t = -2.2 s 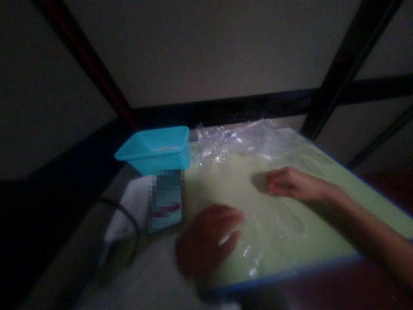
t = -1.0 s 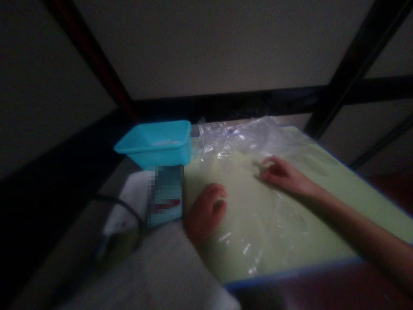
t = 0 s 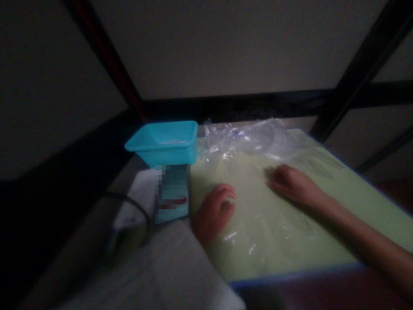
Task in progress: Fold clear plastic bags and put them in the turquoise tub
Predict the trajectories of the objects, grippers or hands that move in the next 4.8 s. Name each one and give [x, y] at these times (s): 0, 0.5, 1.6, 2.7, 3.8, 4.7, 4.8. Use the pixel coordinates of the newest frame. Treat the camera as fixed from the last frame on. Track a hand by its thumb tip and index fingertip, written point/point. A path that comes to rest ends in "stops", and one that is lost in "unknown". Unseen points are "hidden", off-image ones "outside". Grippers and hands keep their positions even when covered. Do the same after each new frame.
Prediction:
clear plastic bag: [260, 215] [260, 214] [259, 217] [260, 217] [269, 203] [263, 208] [260, 207]
left hand: [230, 204]/[236, 204] [232, 203]/[238, 203] [233, 205]/[240, 205] [233, 206]/[240, 205] [234, 207]/[241, 206] [217, 178]/[222, 176] [220, 182]/[218, 174]
right hand: [271, 184]/[275, 182] [271, 181]/[276, 187] [278, 194]/[283, 199] [278, 185]/[282, 191] [300, 174]/[282, 156] [221, 193]/[210, 169] [221, 183]/[215, 164]

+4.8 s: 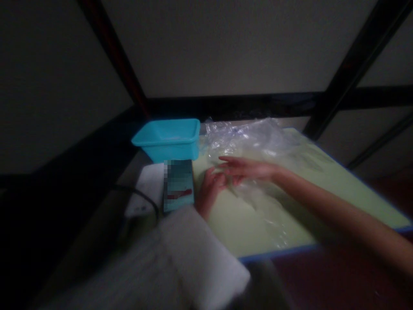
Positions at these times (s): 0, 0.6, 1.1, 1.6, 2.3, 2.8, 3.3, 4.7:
clear plastic bag: [259, 196] [254, 193] [258, 187] [259, 191] [258, 191] [262, 192] [261, 198] [260, 198]
left hand: [222, 175]/[220, 168] [252, 217]/[257, 206] [249, 210]/[246, 209] [235, 197]/[239, 200] [239, 199]/[240, 206] [238, 199]/[241, 203] [246, 206]/[251, 188] [238, 196]/[231, 196]
right hand: [224, 174]/[217, 159] [223, 163]/[216, 160] [251, 139]/[247, 136] [281, 164]/[283, 167] [289, 193]/[282, 193] [297, 194]/[288, 192] [267, 195]/[253, 177] [267, 191]/[256, 180]

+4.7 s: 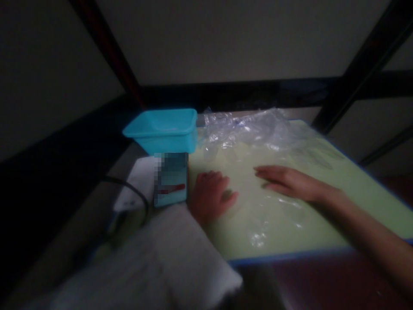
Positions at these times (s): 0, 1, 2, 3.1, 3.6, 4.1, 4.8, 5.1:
clear plastic bag: [258, 196] [256, 195] [255, 196] [252, 194] [249, 196] [250, 195] [246, 195] [243, 194]
left hand: [234, 193]/[226, 193] [226, 185]/[220, 171] [228, 189]/[218, 171] [229, 193]/[218, 174] [232, 197]/[218, 174] [231, 197]/[217, 174] [276, 287]/[289, 234] [263, 307]/[282, 245]
right hand: [266, 189]/[255, 177] [266, 187]/[255, 175] [255, 171]/[248, 151] [254, 171]/[253, 151] [223, 209]/[215, 176] [262, 180]/[253, 158] [259, 180]/[253, 158] [262, 177]/[256, 155]

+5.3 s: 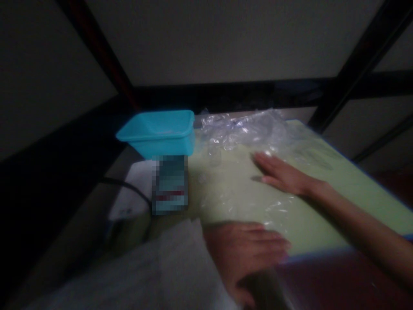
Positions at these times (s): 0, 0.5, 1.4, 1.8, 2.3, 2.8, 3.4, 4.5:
left hand: outside/[289, 259] outside/[291, 267] outside/[294, 273] [266, 308]/[284, 247] outside/[285, 248] outside/[285, 254] outside/[287, 257] outside/[297, 267]
right hand: [260, 181]/[253, 158] [247, 227]/[229, 203] [277, 182]/[266, 164] [250, 203]/[233, 180] [256, 181]/[245, 163] [261, 175]/[252, 158] [266, 169]/[258, 153] [272, 181]/[263, 161]

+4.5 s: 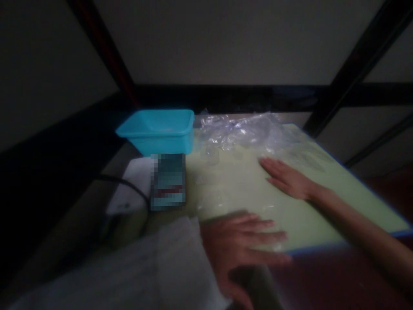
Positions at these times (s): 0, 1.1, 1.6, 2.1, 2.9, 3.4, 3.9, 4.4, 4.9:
left hand: outside/[289, 261] [226, 186]/[220, 171] [226, 186]/[219, 171] [226, 185]/[219, 171] [229, 187]/[228, 165] [272, 295]/[284, 247] outside/[286, 252] outside/[286, 260] [230, 198]/[234, 180]
right hand: [268, 181]/[260, 162] [248, 181]/[245, 161] [237, 193]/[231, 167] [263, 174]/[258, 157] [277, 187]/[269, 168] [262, 201]/[248, 180] [271, 189]/[262, 168] [288, 215]/[271, 205] [285, 237]/[265, 225]

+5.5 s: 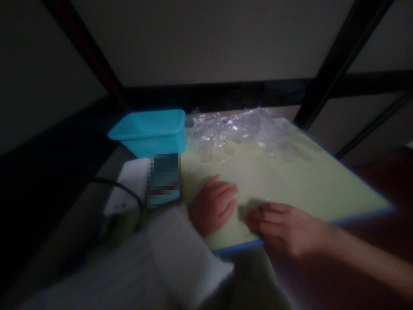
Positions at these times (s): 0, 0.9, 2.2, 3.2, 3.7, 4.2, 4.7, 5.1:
clear plastic bag: [237, 192] [239, 180] [237, 177] [238, 175] [237, 175] [233, 177] stops
left hand: [234, 199]/[241, 195] [236, 195]/[242, 189] [249, 212]/[257, 195] [246, 213]/[251, 195] [250, 225]/[258, 201] [258, 241]/[265, 212] stops
right hand: [262, 237]/[251, 235] [266, 209]/[262, 202] [273, 209]/[260, 194] [281, 219]/[268, 197] [279, 212]/[267, 189] [244, 189]/[232, 180] [221, 153]/[225, 155] [219, 157]/[221, 158]

